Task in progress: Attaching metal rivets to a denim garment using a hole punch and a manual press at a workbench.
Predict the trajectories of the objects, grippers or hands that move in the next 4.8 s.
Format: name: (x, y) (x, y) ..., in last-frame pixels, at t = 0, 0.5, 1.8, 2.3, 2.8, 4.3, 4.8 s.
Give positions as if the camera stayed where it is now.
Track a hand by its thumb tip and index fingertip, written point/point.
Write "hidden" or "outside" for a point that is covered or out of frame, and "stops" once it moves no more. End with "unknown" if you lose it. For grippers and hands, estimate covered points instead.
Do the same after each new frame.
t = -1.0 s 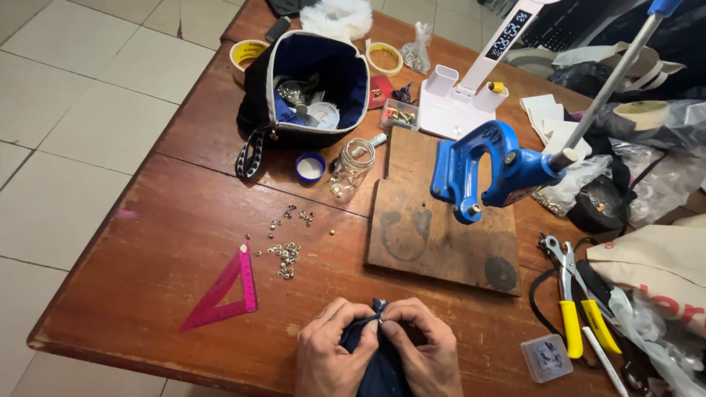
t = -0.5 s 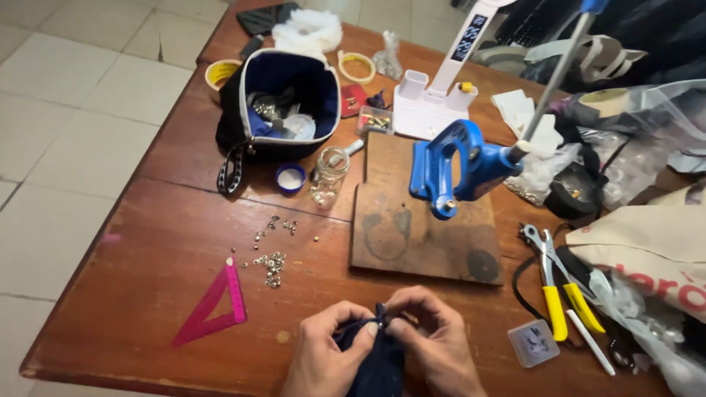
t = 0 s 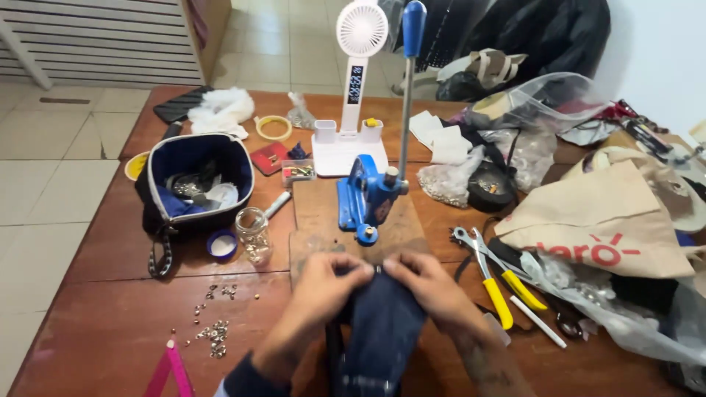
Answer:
dark blue denim garment: (381, 331) (373, 295) (371, 296) (370, 298) (375, 291) (374, 356) (390, 380)
blue-handled press lever: (408, 88) (408, 88) (435, 126) (425, 263) (417, 96) (404, 122) (404, 122)
left hand: (369, 275)/(370, 275) (364, 230)/(360, 235) (369, 235)/(362, 225) (365, 235)/(359, 227) (371, 248)/(356, 221) (353, 377)/(363, 367) outside/(384, 383)
right hand: (387, 269)/(381, 278) (380, 228)/(374, 233) (480, 31)/(460, 61) (443, 330)/(441, 333) outside outside/(392, 392) (423, 370)/(398, 353)

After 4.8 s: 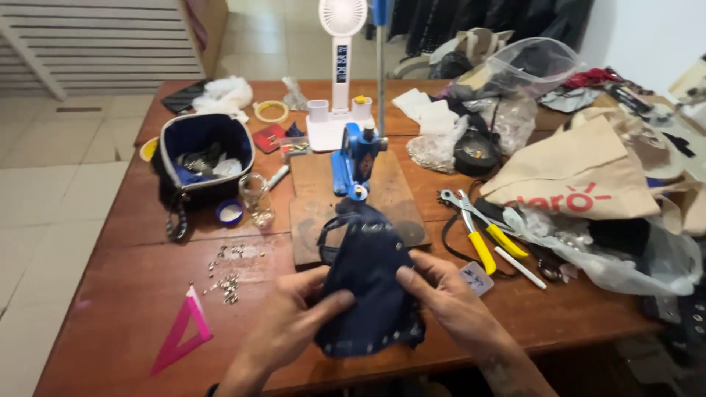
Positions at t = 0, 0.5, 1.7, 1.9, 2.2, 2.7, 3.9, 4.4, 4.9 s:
dark blue denim garment: (368, 287) (356, 311) (335, 327) (329, 326) (321, 327) (317, 320) (345, 297) (357, 305) (324, 296)
yellow-handled hole punch pliers: (477, 228) (477, 228) (461, 289) (433, 286) (411, 280) (408, 274) hidden hidden hidden
left hand: (352, 300)/(364, 288) (324, 305)/(325, 297) (334, 282)/(341, 275) (335, 290)/(343, 276) (326, 292)/(330, 277) (323, 284)/(328, 280) (348, 251)/(351, 231) (350, 379)/(357, 377) (341, 352)/(311, 330)
right hand: (397, 277)/(378, 270) (388, 303)/(408, 289) (493, 307)/(482, 255) (457, 285)/(435, 243) (426, 267)/(402, 231) (420, 248)/(390, 221) unknown

